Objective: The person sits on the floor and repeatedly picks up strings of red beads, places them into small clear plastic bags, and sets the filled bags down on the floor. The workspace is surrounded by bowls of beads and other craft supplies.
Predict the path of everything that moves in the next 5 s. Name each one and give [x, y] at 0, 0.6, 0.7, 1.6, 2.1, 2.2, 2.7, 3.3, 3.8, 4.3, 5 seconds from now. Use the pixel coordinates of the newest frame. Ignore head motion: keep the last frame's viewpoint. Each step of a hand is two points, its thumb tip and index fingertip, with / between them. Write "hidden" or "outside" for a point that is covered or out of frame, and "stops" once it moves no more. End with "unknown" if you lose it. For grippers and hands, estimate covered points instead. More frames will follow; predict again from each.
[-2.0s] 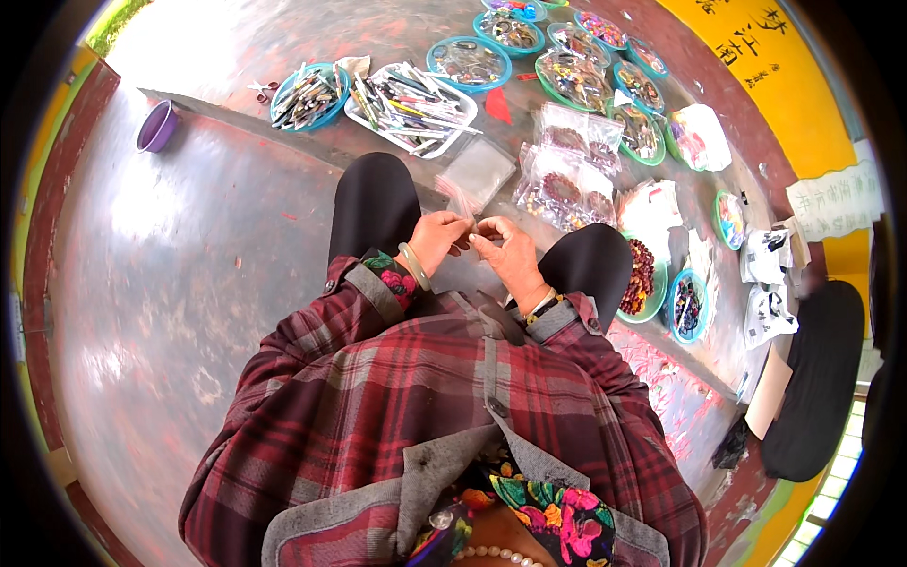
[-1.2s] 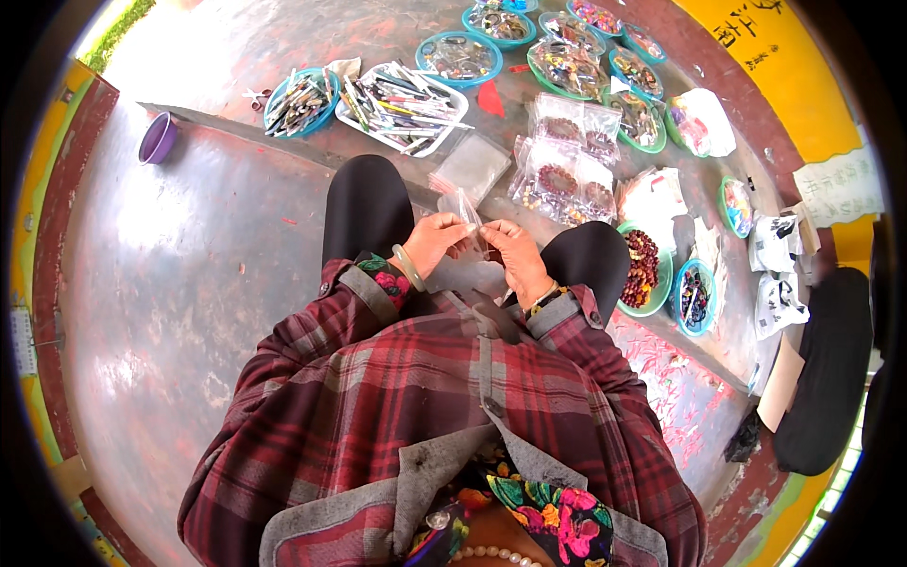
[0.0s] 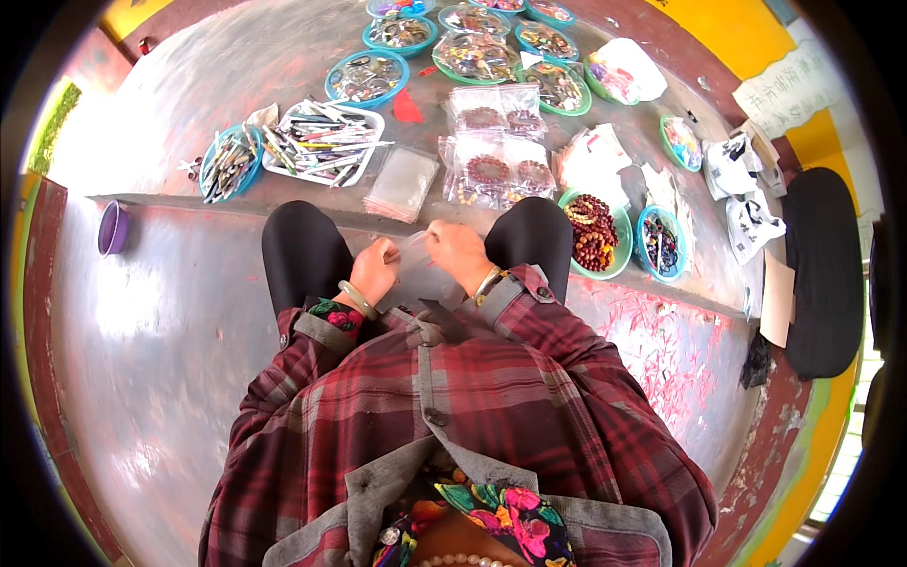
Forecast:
clear plastic zip bag: [412, 255] [406, 257] [410, 254] [415, 254] [417, 254] [419, 254] [421, 257] [421, 261] [416, 274] [419, 251] [418, 218]
reddish-brown bead bracelet: hidden hidden hidden hidden [603, 231] [610, 222] [486, 187] [426, 244] [412, 258] [416, 254] [422, 247]
left hand: [392, 260]/[393, 255] [379, 250]/[379, 247] [382, 251]/[384, 249] [392, 257]/[396, 254] [393, 255]/[395, 254] [395, 254]/[397, 253] [397, 250]/[395, 249] [399, 248]/[399, 246] [404, 251]/[404, 249] [393, 243]/[394, 245] [397, 230]/[420, 226]
right hand: [428, 238]/[433, 237] [435, 249]/[434, 240] [440, 240]/[438, 230] [588, 235]/[587, 235] [610, 226]/[612, 223] [615, 217]/[618, 215] [510, 185]/[505, 173] [440, 243]/[435, 232] [427, 259]/[425, 249] [456, 236]/[440, 211] [443, 218]/[432, 227]

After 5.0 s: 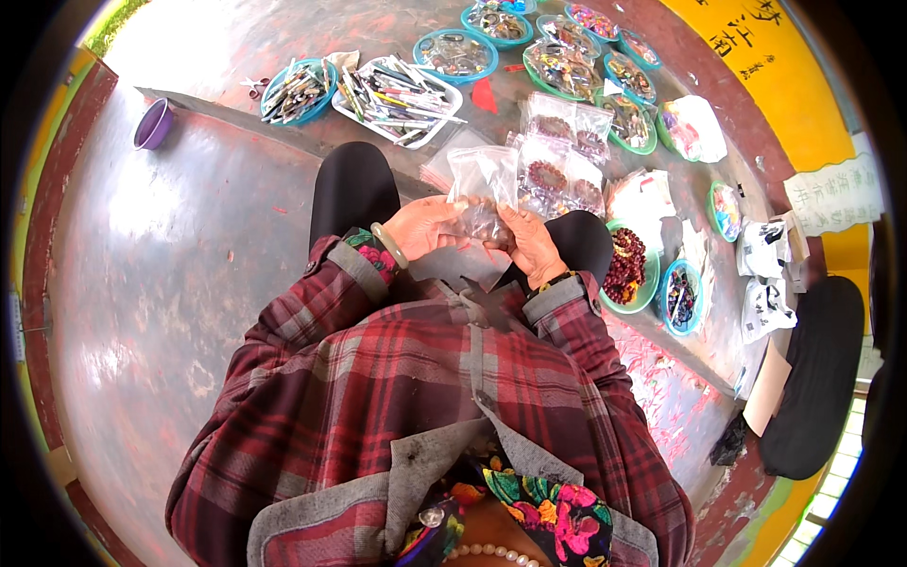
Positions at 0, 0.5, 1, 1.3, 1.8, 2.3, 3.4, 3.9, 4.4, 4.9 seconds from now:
clear plastic zip bag: [482, 196] [475, 216] [456, 215] [460, 209] [452, 216] [527, 169] [549, 162] stops
reddish-brown bead bracelet: [479, 224] [475, 224] [466, 240] [468, 240] [457, 236] [540, 180] [546, 172] stops
left hand: [458, 200]/[479, 205] [455, 216]/[468, 209] [430, 183]/[447, 186] [427, 178]/[447, 183] [436, 205]/[445, 209] [439, 206]/[450, 212] [452, 215]/[459, 224] [446, 224]/[449, 229] [454, 198]/[453, 189] [453, 201]/[454, 199]
right hand: [503, 205]/[488, 210] [501, 205]/[489, 202] [481, 223]/[471, 204] [478, 230]/[467, 225] [474, 228]/[466, 223] [545, 164]/[535, 162] [570, 176]/[571, 176] [487, 216]/[493, 217] [482, 223]/[489, 221] [475, 225]/[483, 220]

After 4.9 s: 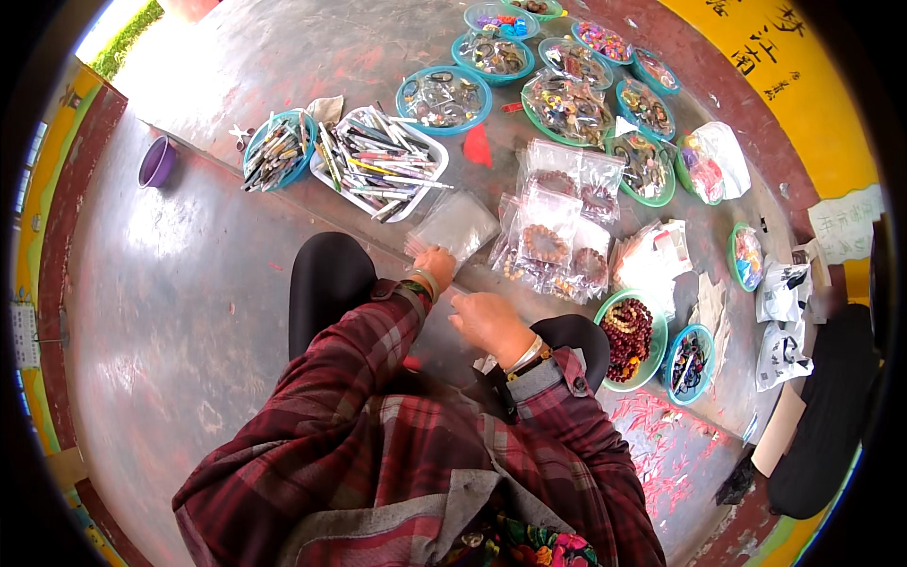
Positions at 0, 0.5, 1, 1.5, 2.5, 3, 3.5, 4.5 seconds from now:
clear plastic zip bag: [453, 230] [453, 234] [446, 261] [416, 386] [443, 368] [444, 382] [447, 402] [414, 391]
left hand: [445, 268]/[446, 265] [447, 239]/[450, 235] [439, 222]/[438, 219] [425, 306]/[424, 300] [427, 314]/[424, 298] [431, 306]/[442, 311] [427, 311]/[441, 314] [431, 308]/[430, 311]
right hand: [454, 319]/[463, 313] [458, 312]/[467, 308] [466, 272]/[476, 254] [452, 307]/[452, 303] [462, 315]/[462, 313] [440, 313]/[441, 310] [439, 317]/[447, 320] [449, 318]/[456, 307]

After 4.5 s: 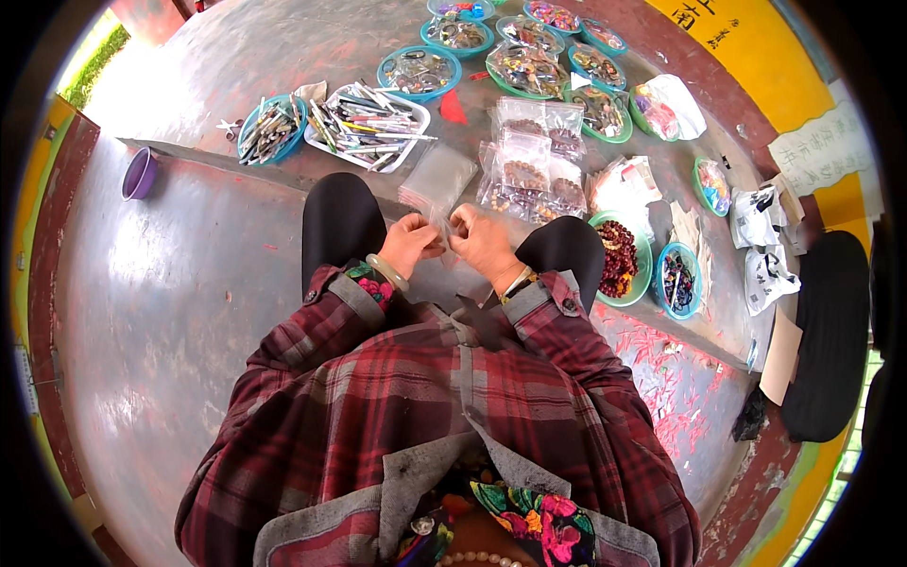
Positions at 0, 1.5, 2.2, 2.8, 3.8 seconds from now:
clear plastic zip bag: [444, 240] [453, 243] [435, 260] [448, 251] [440, 246]
left hand: [434, 227]/[434, 232] [424, 247]/[439, 235] [428, 237]/[435, 233] [443, 232]/[445, 235] [422, 226]/[426, 227]
right hand: [452, 234]/[456, 225] [477, 237]/[473, 233] [442, 256]/[440, 241] [453, 243]/[457, 242] [444, 259]/[444, 259]

